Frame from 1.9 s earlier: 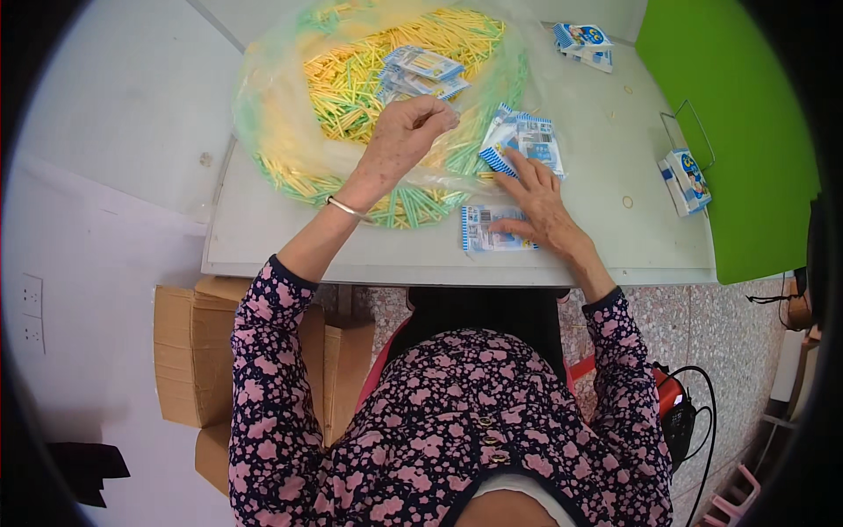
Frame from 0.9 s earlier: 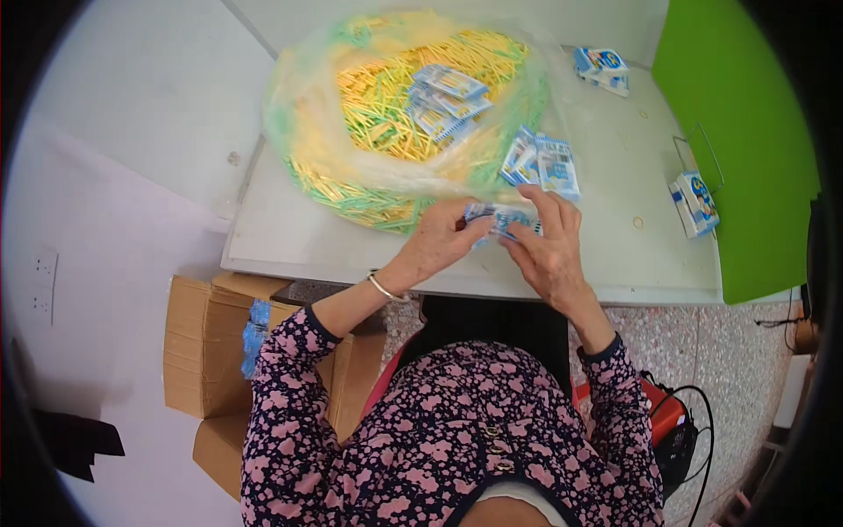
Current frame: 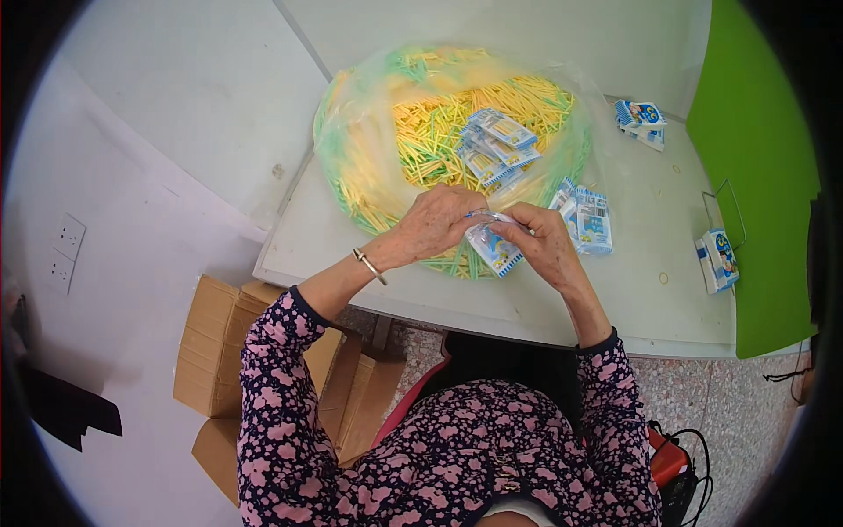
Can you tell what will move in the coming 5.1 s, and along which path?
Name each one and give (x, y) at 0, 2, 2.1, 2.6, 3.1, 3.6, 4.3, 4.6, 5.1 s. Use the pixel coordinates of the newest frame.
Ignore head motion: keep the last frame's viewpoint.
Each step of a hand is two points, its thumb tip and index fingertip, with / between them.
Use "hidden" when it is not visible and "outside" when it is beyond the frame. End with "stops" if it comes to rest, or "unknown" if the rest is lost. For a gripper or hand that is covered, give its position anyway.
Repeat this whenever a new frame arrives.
blue and clear plastic packet: (495, 245) (513, 164) (509, 160) (477, 152) (465, 149) (471, 168) (489, 184) (492, 187) (472, 169)
bunch of yellow and green sticks: hidden (426, 131) (428, 135) (453, 170) (434, 147) (415, 131) (444, 125) (449, 133) hidden
left hand: (482, 219)/(479, 214) (433, 128)/(439, 140) (434, 128)/(443, 140) (454, 148)/(461, 145) (442, 136)/(451, 137) (423, 119)/(435, 121) (452, 112)/(477, 127) (462, 127)/(488, 146) (441, 113)/(456, 118)
right hand: (498, 229)/(500, 229) (514, 165)/(504, 168) (509, 161)/(500, 163) (479, 151)/(476, 143) (471, 148)/(463, 143) (476, 168)/(474, 175) (493, 184)/(484, 187) (494, 186)/(484, 189) (478, 165)/(468, 169)

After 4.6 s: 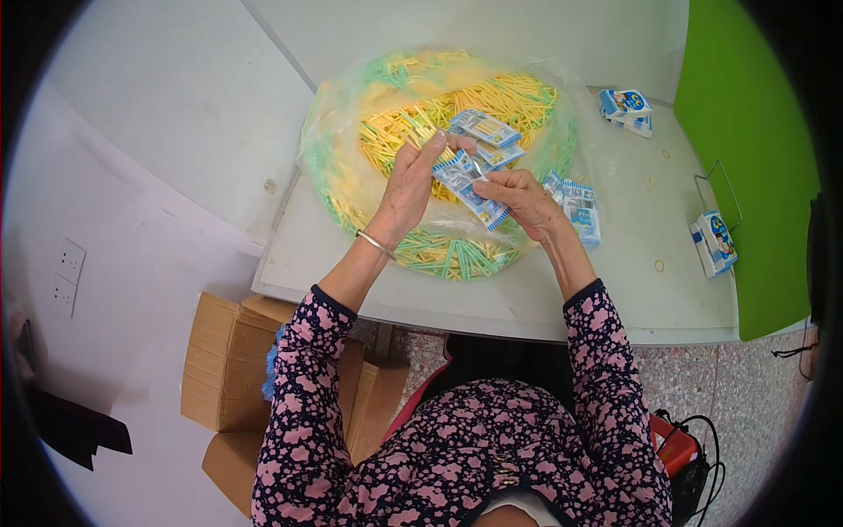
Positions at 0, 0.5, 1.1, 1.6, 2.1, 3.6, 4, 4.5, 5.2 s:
blue and clear plastic packet: (473, 188) (452, 172) (453, 164) (463, 165) (474, 164) hidden hidden hidden hidden
left hand: (440, 131)/(468, 147) (419, 119)/(436, 122) (446, 140)/(449, 128) (461, 147)/(461, 127) (472, 150)/(469, 137) (475, 143)/(469, 142) (468, 142)/(467, 140) (487, 138)/(472, 122) (506, 171)/(465, 115)
right hand: (477, 187)/(469, 190) (460, 167)/(451, 172) (461, 159)/(456, 163) (466, 174)/(458, 168) (474, 174)/(467, 167) (467, 136)/(484, 135) (473, 134)/(479, 140) (493, 132)/(487, 126) (506, 162)/(505, 132)

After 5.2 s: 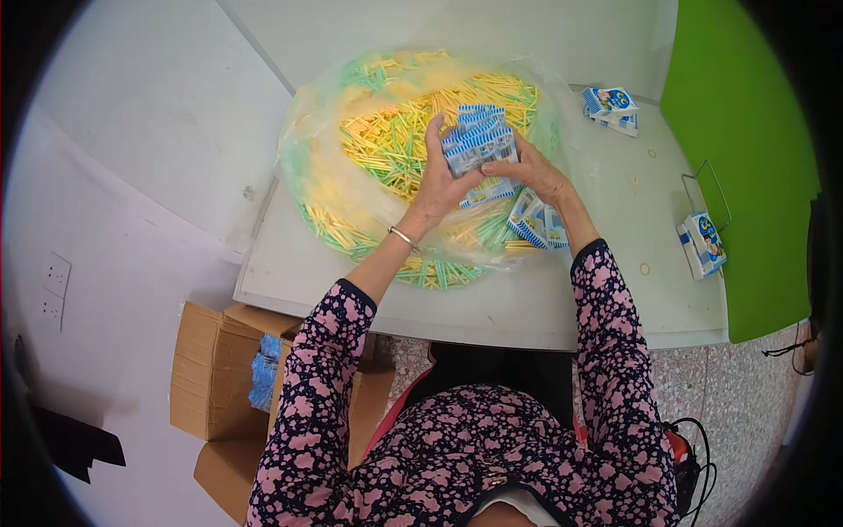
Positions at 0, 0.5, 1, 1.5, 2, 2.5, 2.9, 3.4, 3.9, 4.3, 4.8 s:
stack of filled blue packets: (478, 148) (490, 150) (491, 143) (502, 129) (445, 113) (202, 338) (257, 418) (279, 401) (280, 396) hidden hidden
left hand: (486, 175)/(443, 118) (500, 191)/(457, 117) (502, 187)/(454, 112) (515, 171)/(463, 90) (484, 151)/(417, 76) (218, 332)/(193, 311) (265, 416)/(240, 408) (307, 408)/(266, 408) (303, 410)/(263, 405) (241, 354)/(225, 345) (429, 273)/(433, 242)
right hand: (485, 166)/(484, 134) (484, 180)/(488, 140) (484, 168)/(497, 127) (495, 140)/(500, 117) (538, 97)/(488, 95) (501, 137)/(502, 118) (512, 131)/(513, 114) (527, 122)/(522, 113) (566, 118)/(556, 105) (625, 179)/(624, 172) (575, 210)/(594, 205)

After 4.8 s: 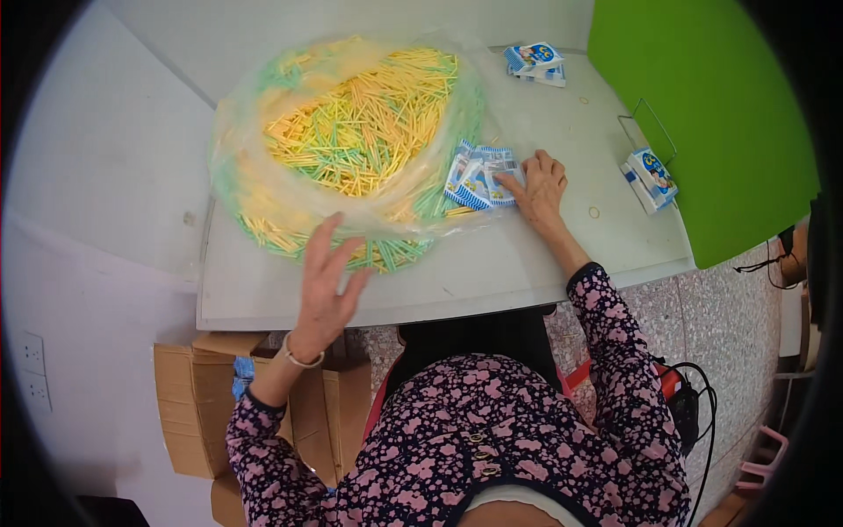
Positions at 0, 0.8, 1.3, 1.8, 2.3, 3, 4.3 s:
blue and clear plastic packet: (498, 180) (470, 191) (464, 198) (452, 198) (447, 213) (443, 216) (405, 99)
left hand: (362, 270)/(359, 239) (461, 188)/(446, 180) (450, 186)/(439, 186) (408, 155)/(412, 145) (388, 139)/(413, 123) (386, 149)/(392, 142) (381, 116)/(378, 111)
right hand: (506, 175)/(526, 167) (475, 191)/(473, 165) (466, 195)/(464, 194) (458, 189)/(457, 198) (453, 203)/(457, 215) (448, 204)/(462, 218) (404, 106)/(396, 104)

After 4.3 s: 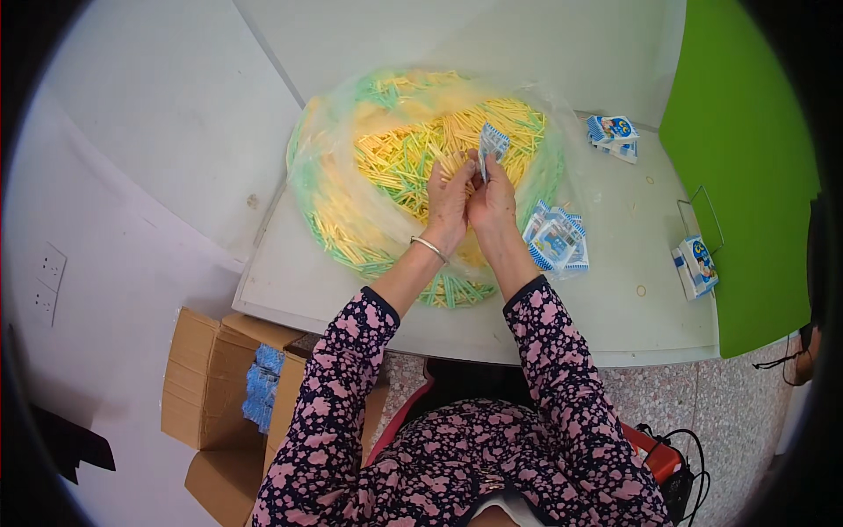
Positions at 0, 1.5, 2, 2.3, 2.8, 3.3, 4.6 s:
blue and clear plastic packet: (491, 149) (498, 213) (500, 218) (501, 220) (473, 189) (476, 185) (611, 233)
left hand: (470, 160)/(467, 155) (463, 146)/(490, 160) (451, 149)/(467, 159) (469, 156)/(492, 169) (435, 135)/(456, 139) (470, 167)/(472, 144) (546, 241)/(544, 213)
right hand: (490, 155)/(482, 151) (504, 208)/(493, 212) (506, 216)/(496, 219) (506, 218)/(495, 221) (481, 182)/(468, 184) (478, 186)/(468, 188) (603, 228)/(606, 228)

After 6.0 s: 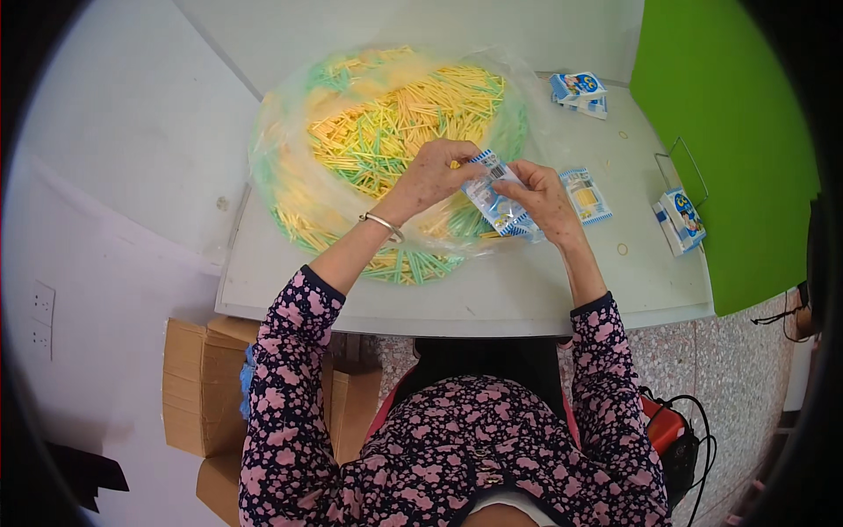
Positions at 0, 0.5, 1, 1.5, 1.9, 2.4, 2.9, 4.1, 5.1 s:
blue and clear plastic packet: (498, 194) (487, 203) (510, 185) (513, 188) (508, 189) (507, 189) (513, 182) (455, 118) (455, 123)
bunch of yellow sticks: hidden hidden hidden hidden hidden hidden (398, 121) (408, 120) (424, 141)
left hand: (482, 177)/(478, 169) (442, 166)/(441, 152) (389, 153)/(405, 138) (388, 159)/(400, 139) (389, 147)/(396, 137) (400, 127)/(397, 109) (397, 98)/(409, 113) (395, 93)/(403, 101) (433, 130)/(438, 130)
right hand: (500, 186)/(497, 187) (497, 196)/(497, 205) (519, 182)/(521, 198) (523, 186)/(522, 197) (517, 185)/(514, 196) (516, 185)/(513, 197) (520, 180)/(516, 189) (456, 125)/(445, 125) (456, 128)/(445, 127)

